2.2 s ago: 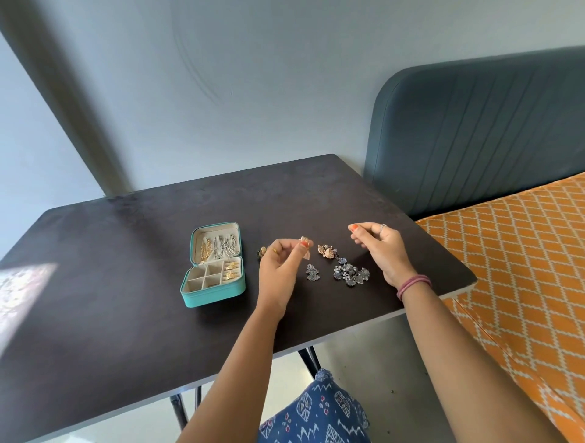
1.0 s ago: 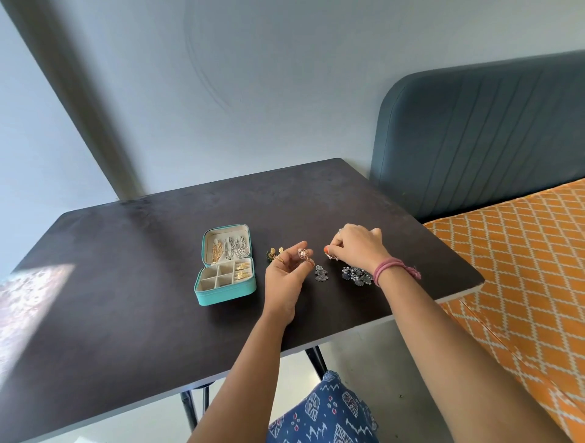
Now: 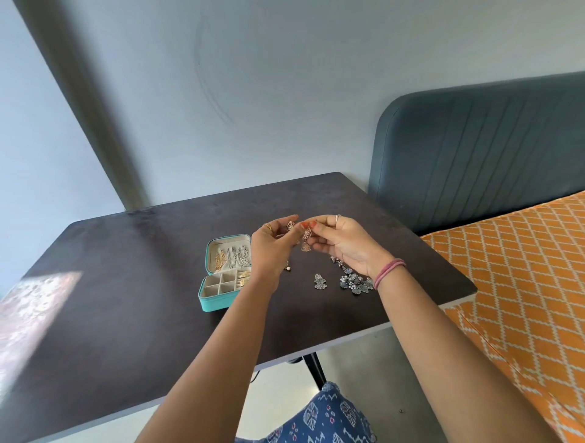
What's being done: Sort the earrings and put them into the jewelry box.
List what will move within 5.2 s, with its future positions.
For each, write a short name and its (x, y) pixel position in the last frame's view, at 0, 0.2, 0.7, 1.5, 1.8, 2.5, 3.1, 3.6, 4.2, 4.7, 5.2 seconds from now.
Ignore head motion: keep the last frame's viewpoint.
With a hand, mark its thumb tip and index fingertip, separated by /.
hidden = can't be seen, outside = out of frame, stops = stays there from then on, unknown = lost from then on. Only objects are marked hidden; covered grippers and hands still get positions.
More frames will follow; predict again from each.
peach and gold drop earring: (291, 227) (288, 226) (301, 250) (307, 263) (307, 260) stops
peach and gold drop earring: (306, 240) (302, 242) (318, 245) (315, 256) stops
silver fan-shaped earring: (320, 281) (320, 281) (320, 281) (320, 281) (320, 281) (320, 281) (320, 281) (320, 281) (320, 279) (320, 276) (311, 270)
silver fan-shaped earring: (367, 285) (367, 285) (367, 285) (367, 285) (367, 285) (367, 285) (367, 285) (367, 285) (375, 272) stops
left hand: (301, 225)/(296, 217) (298, 224)/(295, 221) (304, 253)/(303, 244) (301, 251)/(300, 254) (299, 247)/(299, 251) (317, 281)/(316, 273) (326, 283)/(319, 268) (334, 284)/(319, 268) (325, 289)/(326, 282) (327, 283)/(320, 266) (316, 278)/(310, 264)
right hand: (311, 225)/(303, 225) (303, 233)/(296, 226) (315, 240)/(310, 236) (313, 253)/(308, 254) (318, 250)/(313, 250) (377, 250)/(373, 244) (372, 258)/(368, 256) (371, 280)/(371, 277) (385, 266)/(380, 266) (387, 268)/(382, 260) (381, 274)/(383, 261)

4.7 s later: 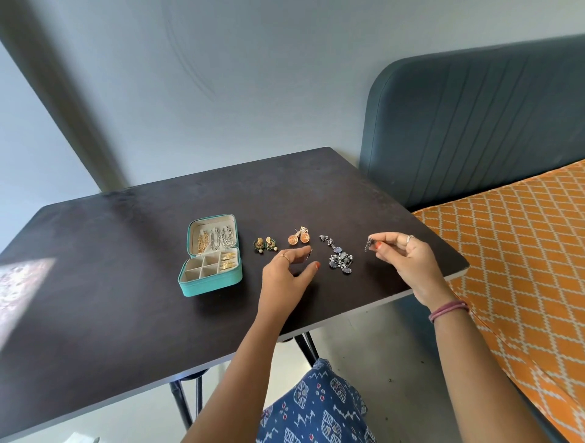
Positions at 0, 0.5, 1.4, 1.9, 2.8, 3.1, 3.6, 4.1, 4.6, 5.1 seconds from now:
silver fan-shaped earring: (308, 256) (299, 249) (302, 250) (302, 254) (303, 256) (301, 254) (291, 248) (286, 247) (290, 247) (279, 246)
silver fan-shaped earring: (368, 245) (368, 246) (320, 264) (318, 267) (320, 267) (317, 266) (308, 259) (304, 254) (305, 248) (315, 249)
left hand: (316, 263)/(309, 245) (304, 258)/(298, 243) (313, 269)/(305, 243) (315, 271)/(306, 244) (318, 271)/(309, 249) (317, 269)/(307, 246) (305, 261)/(295, 240) (302, 258)/(289, 237) (307, 260)/(293, 239) (285, 251)/(283, 241)
right hand: (378, 245)/(373, 237) (371, 252)/(374, 238) (327, 263)/(321, 253) (326, 263)/(321, 255) (325, 264)/(321, 257) (322, 266)/(323, 256) (317, 269)/(312, 258) (309, 270)/(306, 248) (307, 249)/(306, 240) (315, 241)/(309, 237)

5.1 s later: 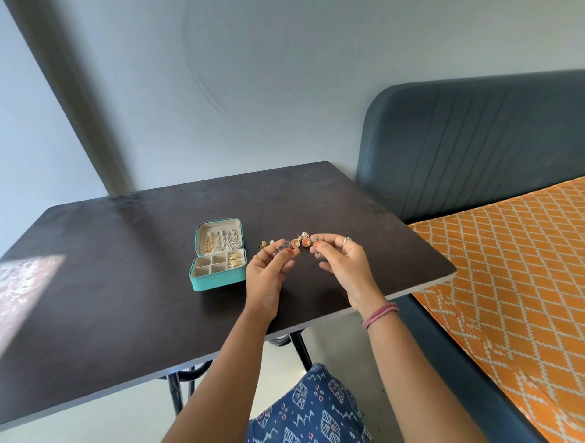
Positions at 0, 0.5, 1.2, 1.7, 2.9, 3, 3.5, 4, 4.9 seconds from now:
silver fan-shaped earring: (284, 247) (290, 260) (280, 266) (274, 261) (270, 268) stops
silver fan-shaped earring: (318, 249) (315, 255) (295, 263) (284, 268) (280, 268) (280, 268) (280, 268) (280, 268) hidden
silver round-stud jhumka earring: (326, 244) (326, 244) (326, 244) (326, 244) (326, 244) (326, 244) (326, 244) (330, 255) (310, 236)
left hand: (290, 252)/(289, 242) (288, 256)/(293, 246) (274, 267)/(281, 258) (270, 263)/(275, 261) (334, 274)/(320, 248) (338, 271)/(322, 245) (332, 251)/(328, 229) (330, 244)/(327, 231) (313, 235)/(315, 230)
right hand: (318, 242)/(312, 238) (314, 242)/(307, 240) (295, 255)/(291, 252) (281, 260)/(278, 259) (344, 248)/(344, 246) (337, 247)/(339, 245) (335, 230)/(335, 233) (337, 231)/(327, 238) (345, 265)/(347, 261)

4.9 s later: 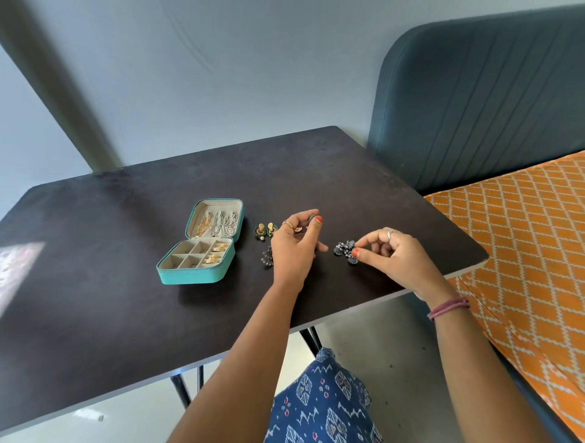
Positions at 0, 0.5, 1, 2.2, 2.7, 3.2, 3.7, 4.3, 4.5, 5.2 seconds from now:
silver round-stud jhumka earring: hidden hidden hidden hidden hidden (360, 253) (360, 253) (360, 253) (355, 252) (352, 217)
silver chain dangle earring: (353, 255) (374, 242) (369, 235) (352, 227) (349, 241) stops
silver chain dangle earring: hidden hidden hidden (363, 247) (364, 249) (366, 235) (365, 228) (355, 241) stops
left hand: (317, 217)/(319, 212) (318, 218)/(320, 213) (317, 219)/(320, 214) (318, 221)/(320, 215) (318, 221)/(320, 216) (317, 220)/(320, 215) (317, 226)/(321, 220) (316, 224)/(318, 218) (316, 222)/(318, 215) (322, 237)/(322, 217)
right hand: (355, 253)/(357, 248) (380, 231)/(379, 232) (380, 224)/(379, 222) (358, 215)/(358, 216) (359, 243)/(363, 243) (362, 216)/(363, 213) (359, 205)/(356, 199) (353, 226)/(347, 218) (355, 242)/(353, 239) (355, 211)/(349, 209)

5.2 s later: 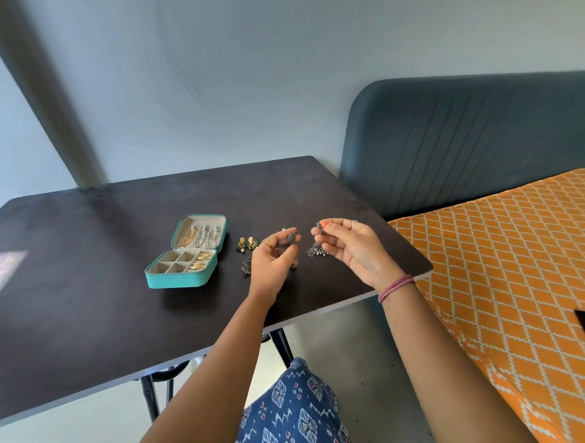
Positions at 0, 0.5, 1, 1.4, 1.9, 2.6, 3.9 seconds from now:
silver round-stud jhumka earring: (292, 240) (291, 246) (281, 233) (279, 237) (281, 257) (282, 264) hidden
silver round-stud jhumka earring: (320, 229) (311, 226) (303, 224) (296, 236) (294, 255) (293, 260) hidden
left hand: (296, 248)/(296, 231) (290, 255)/(301, 228) (276, 220)/(289, 213) (272, 222)/(283, 217) (279, 236)/(285, 235) (278, 251)/(281, 248) (314, 239)/(319, 240)
right hand: (323, 226)/(318, 224) (315, 222)/(308, 214) (311, 215)/(302, 205) (296, 217)/(291, 214) (295, 233)/(287, 231) (297, 253)/(290, 249) (333, 243)/(336, 246)

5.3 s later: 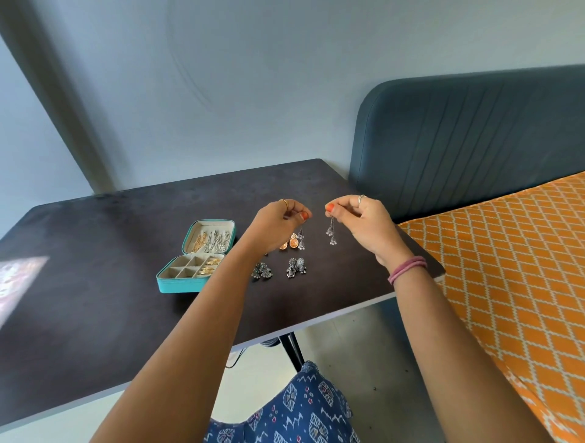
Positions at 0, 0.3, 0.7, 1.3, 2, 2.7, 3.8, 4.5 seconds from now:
silver chain dangle earring: (301, 237) (305, 238) (297, 227) (278, 215) (266, 204) (275, 220) stops
silver chain dangle earring: (331, 230) (331, 230) (328, 228) (294, 205) (275, 195) (280, 214) (280, 219) (280, 219)
left hand: (304, 214)/(310, 216) (307, 216)/(311, 218) (292, 203)/(303, 209) (264, 188)/(286, 192) (257, 188)/(274, 184) (264, 217)/(276, 207) (256, 214)/(263, 201) (268, 240)/(275, 234)
right hand: (330, 205)/(327, 207) (328, 209)/(326, 208) (332, 204)/(323, 205) (315, 175)/(292, 185) (292, 172)/(274, 182) (285, 192)/(273, 205) (295, 191)/(288, 204) (308, 240)/(307, 244)

